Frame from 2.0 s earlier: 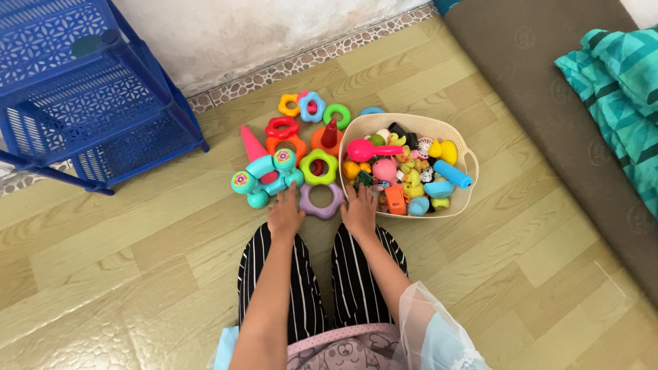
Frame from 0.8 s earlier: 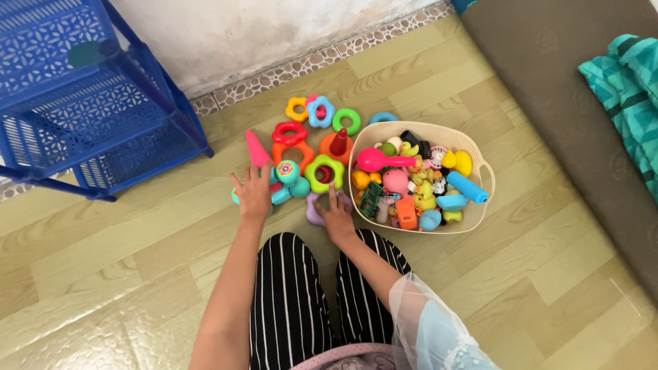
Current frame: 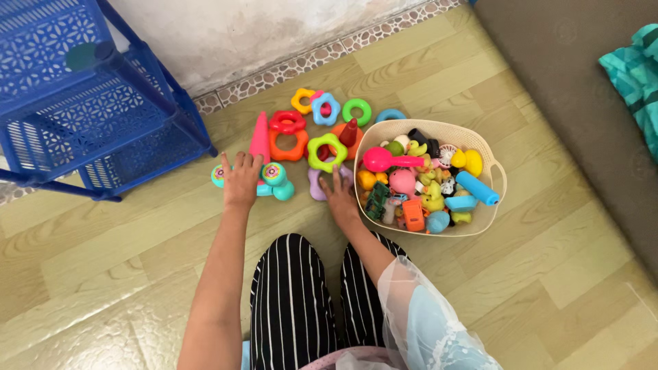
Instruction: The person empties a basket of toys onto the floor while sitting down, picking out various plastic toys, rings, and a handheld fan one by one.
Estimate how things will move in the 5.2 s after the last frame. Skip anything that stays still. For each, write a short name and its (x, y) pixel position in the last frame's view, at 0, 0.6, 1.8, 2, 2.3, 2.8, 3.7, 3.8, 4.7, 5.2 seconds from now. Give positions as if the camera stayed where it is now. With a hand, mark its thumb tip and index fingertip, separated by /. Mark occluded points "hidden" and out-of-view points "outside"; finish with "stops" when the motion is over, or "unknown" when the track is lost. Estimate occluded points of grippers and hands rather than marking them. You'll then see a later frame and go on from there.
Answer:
teal wheeled stacker with pink cone: (255, 174) (240, 168) stops
cream plastic basket: (427, 177) (427, 177) (413, 180) (421, 180) (441, 193) (450, 195) stops
dark green toy truck: (377, 200) (377, 200) (377, 200) (377, 200) (377, 200) (377, 200) (402, 194) (398, 193) (300, 190) (295, 193)
hot pink toy scoop: (386, 159) (386, 159) (386, 159) (386, 159) (386, 159) (386, 159) (414, 170) (415, 171) (338, 160) (349, 166)
pink rubber whale: (402, 182) (402, 182) (402, 182) (402, 182) (402, 182) (402, 182) (431, 189) (431, 190) (351, 183) (348, 194)
left hand: (250, 174)/(258, 157) (322, 185)/(318, 151) (366, 200)/(347, 163) (372, 200)/(357, 161) (387, 212)/(383, 173) (398, 222)/(387, 203) (393, 207)/(385, 197) (386, 201)/(380, 194) (298, 195)/(290, 196) (306, 202)/(290, 201)
right hand: (340, 201)/(322, 178) (375, 197)/(377, 172) (482, 193)/(481, 194) (489, 199)/(488, 201) (509, 215)/(507, 221) (495, 203)/(523, 197) (416, 198)/(436, 173) (417, 197)/(437, 173) (342, 189)/(361, 163) (342, 191)/(368, 179)

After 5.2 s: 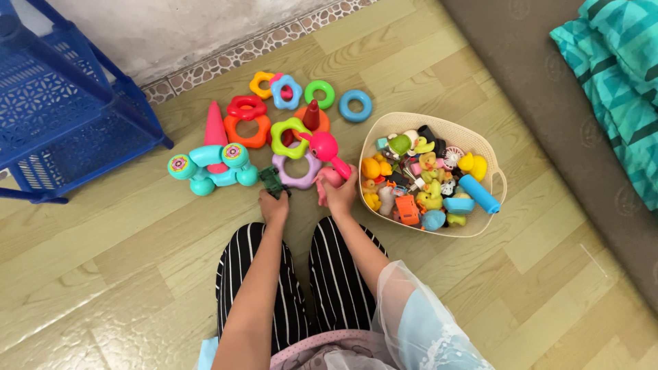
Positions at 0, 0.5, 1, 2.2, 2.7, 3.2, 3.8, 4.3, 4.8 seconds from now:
hot pink toy scoop: (328, 151) (340, 151) (357, 142) stops
golden yellow rubber duck: (374, 166) (374, 166) (374, 166) (370, 162) (370, 164) (363, 135) (283, 169) (293, 175) (302, 171)
white toy animal: (387, 199) (387, 199) hidden (402, 189) (414, 179) (408, 155) (321, 160) (327, 158) (327, 149)
orange toy truck: (407, 210) (407, 210) hidden hidden (432, 183) (416, 183) (335, 188) (327, 183) hidden
left hand: (285, 191)/(267, 190) (287, 194)/(255, 186) (349, 180)/(331, 147) (376, 188)/(382, 176) (373, 187)/(382, 169) (375, 173)/(373, 151) (307, 197)/(296, 177) (310, 208)/(312, 185) (319, 199)/(316, 182)
right hand: (322, 177)/(348, 163) (328, 182)/(354, 166) (376, 182)/(392, 158) (397, 204)/(401, 186) (407, 194)/(421, 180) (403, 168)/(419, 156) (319, 170)/(335, 156) (324, 168)/(338, 153) (324, 186)/(335, 157)

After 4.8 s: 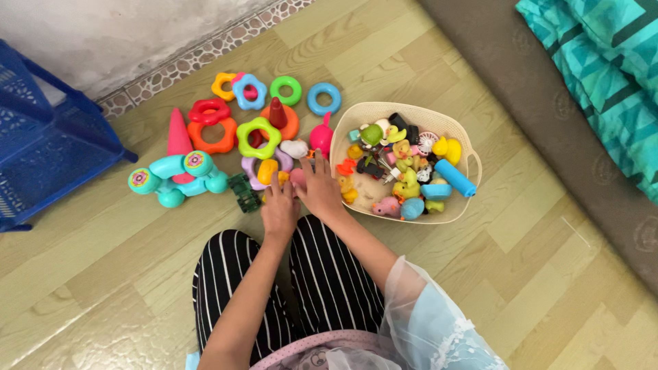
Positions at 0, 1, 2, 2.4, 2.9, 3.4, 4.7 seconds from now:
green and white toy figure: (374, 133) (374, 133) (366, 134) (360, 146) (367, 146) (325, 158) (248, 181)
bunch of pale yellow rubber animals: (403, 155) (403, 155) (392, 152) (391, 158) (400, 160) (377, 158) (295, 162)
left hand: (293, 199)/(289, 182) (366, 174)/(374, 133) (360, 161)/(371, 142) (354, 165)/(363, 152) (364, 167)/(369, 151) (328, 180)/(324, 170) (265, 200)/(255, 181)
right hand: (295, 185)/(304, 155) (385, 173)/(403, 143) (381, 179)/(393, 148) (386, 172)/(390, 157) (392, 172)/(401, 159) (370, 167)/(383, 154) (307, 175)/(299, 156)

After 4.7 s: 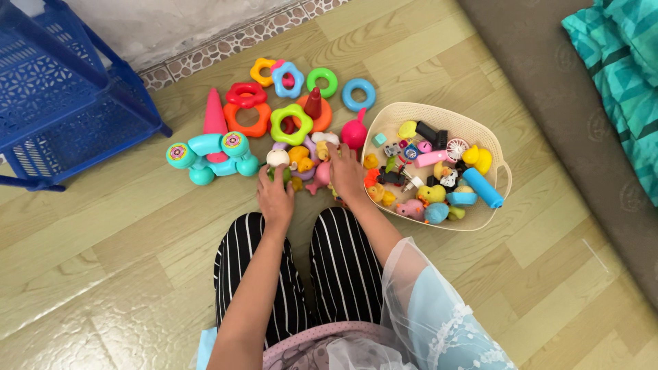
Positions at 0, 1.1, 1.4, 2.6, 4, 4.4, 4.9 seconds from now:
white toy whisk: (411, 182) (411, 182) (416, 182) (401, 154) (316, 160) stops
left hand: (291, 184)/(283, 165) (330, 189)/(330, 164) (385, 197)/(390, 178) (381, 220)/(382, 202) (373, 223)/(378, 201) stops
right hand: (334, 165)/(329, 145) (415, 182)/(421, 166) (418, 194)/(425, 177) (404, 164)/(413, 153) (384, 156)/(385, 145) (374, 194)/(383, 179) (376, 195)/(388, 184)

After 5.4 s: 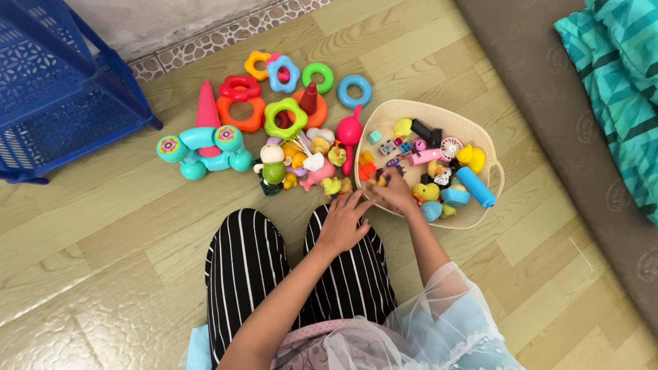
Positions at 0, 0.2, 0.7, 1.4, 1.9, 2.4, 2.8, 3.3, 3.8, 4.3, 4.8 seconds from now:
bunch of small yellow ducks: (379, 182) (379, 156) (333, 150) stops
black toy carriage with orange piece: (377, 172) (377, 172) (377, 172) (377, 172) (377, 172) (377, 172) (377, 172) (374, 176) (373, 180) (381, 179) (358, 153)
right hand: (369, 188)/(383, 178) (367, 158)/(384, 150) (320, 153)/(334, 137) (324, 160)/(331, 136) (378, 155)/(389, 132) (364, 189)/(366, 153) (374, 184)/(360, 154) (378, 184)/(370, 165) (374, 193)/(359, 168) (380, 182)/(380, 174) (352, 156)/(355, 147)

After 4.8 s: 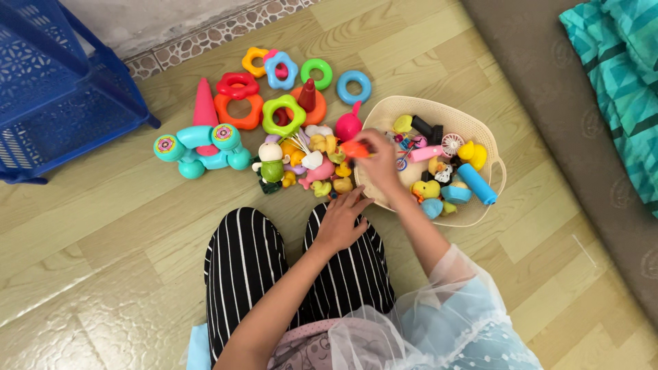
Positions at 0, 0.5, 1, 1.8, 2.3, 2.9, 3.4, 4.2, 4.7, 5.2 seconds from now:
black toy carriage with orange piece: (358, 149) (291, 192) (292, 195) (296, 191) stops
miniature toy bicycle: (404, 155) (404, 155) (404, 155) (404, 155) (401, 159) (396, 153) (328, 173) stops
left hand: (364, 221)/(370, 199) (367, 222)/(373, 199) (367, 222)/(373, 199) (364, 222)/(370, 200) (363, 223)/(369, 201) (363, 222)/(369, 201) (362, 223)/(368, 200) (361, 221)/(367, 199) (396, 207)/(401, 187) (402, 210)/(398, 197)
right hand: (353, 152)/(356, 142) (294, 193)/(288, 187) (294, 194)/(288, 190) (387, 162)/(391, 144) (414, 174)/(405, 151) (395, 161)/(401, 149) (334, 176)/(330, 159) (375, 182)/(378, 167) (442, 206)/(454, 180) (448, 205)/(456, 190)

